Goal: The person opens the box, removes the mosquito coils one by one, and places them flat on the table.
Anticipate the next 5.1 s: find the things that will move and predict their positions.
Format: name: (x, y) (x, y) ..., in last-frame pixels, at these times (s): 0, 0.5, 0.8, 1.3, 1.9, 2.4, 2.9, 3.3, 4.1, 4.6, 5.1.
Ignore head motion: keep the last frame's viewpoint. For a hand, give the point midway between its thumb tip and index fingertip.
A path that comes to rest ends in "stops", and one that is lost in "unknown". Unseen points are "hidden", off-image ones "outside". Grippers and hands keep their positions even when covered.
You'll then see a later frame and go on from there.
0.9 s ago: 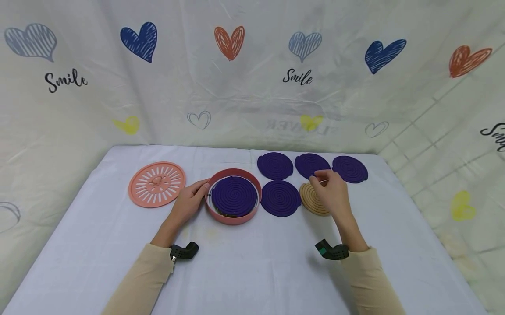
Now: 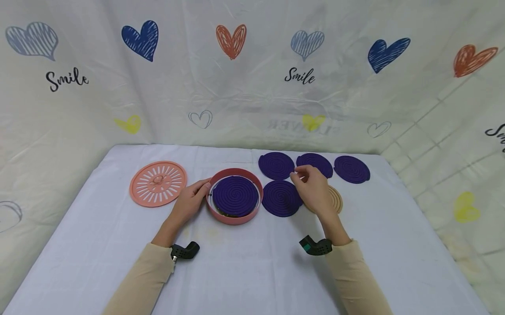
right hand: (301, 173) (299, 173) (296, 173) (295, 174) (292, 176) (289, 177) (290, 177) (285, 177) (264, 180) (258, 181) (253, 182)

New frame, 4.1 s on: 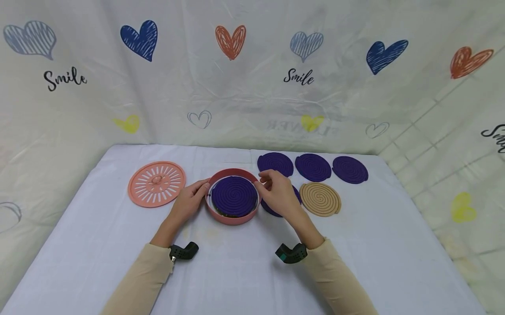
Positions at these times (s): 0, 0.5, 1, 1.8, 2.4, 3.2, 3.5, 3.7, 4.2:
right hand: (263, 180) (257, 181) (252, 182) (248, 184) stops

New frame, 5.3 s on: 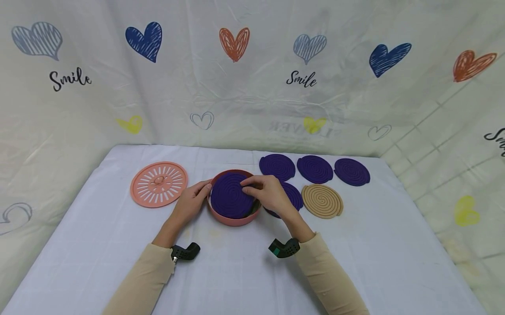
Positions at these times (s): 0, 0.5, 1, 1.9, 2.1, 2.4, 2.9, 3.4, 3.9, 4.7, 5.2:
purple mosquito coil: (233, 195) (238, 191) (247, 188) (264, 187) (267, 187) (270, 187) (273, 188) (272, 188) (270, 189) (276, 186) (291, 180)
right hand: (248, 188) (255, 186) (265, 185) (283, 183) (286, 183) (289, 183) (292, 183) (291, 183) (289, 185) (296, 181) (312, 175)

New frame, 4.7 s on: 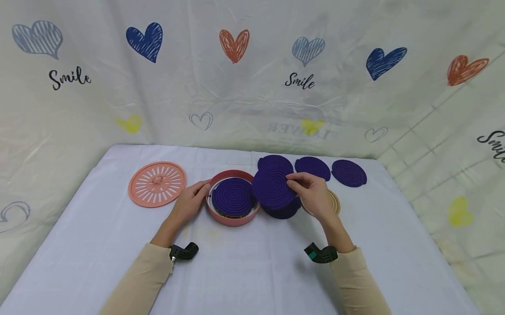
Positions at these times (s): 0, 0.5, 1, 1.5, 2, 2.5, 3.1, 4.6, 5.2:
purple mosquito coil: (275, 186) (289, 181) (308, 182) (320, 183) (328, 183) (333, 184) (333, 184) (350, 192) (361, 196)
right hand: (294, 181) (310, 176) (329, 178) (342, 180) (350, 181) (355, 183) (355, 183) (372, 190) (383, 195)

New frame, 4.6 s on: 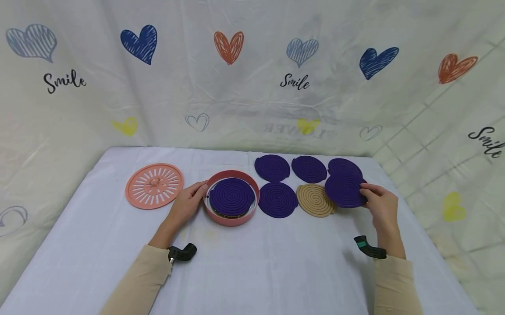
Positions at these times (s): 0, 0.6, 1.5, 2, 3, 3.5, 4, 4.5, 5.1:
purple mosquito coil: (346, 190) (357, 194) (358, 200) stops
right hand: (367, 187) (378, 192) (377, 197) (375, 198) (383, 201) (386, 192) (383, 190) stops

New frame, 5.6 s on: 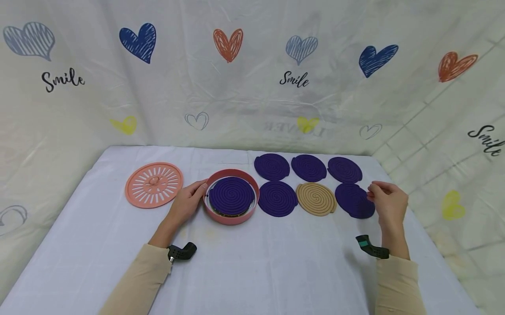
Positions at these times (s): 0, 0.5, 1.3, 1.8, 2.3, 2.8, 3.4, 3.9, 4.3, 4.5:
right hand: (380, 184) (372, 180) (358, 177) (354, 178) (347, 179) (344, 178) (331, 174) (313, 172) (300, 170) (292, 170)

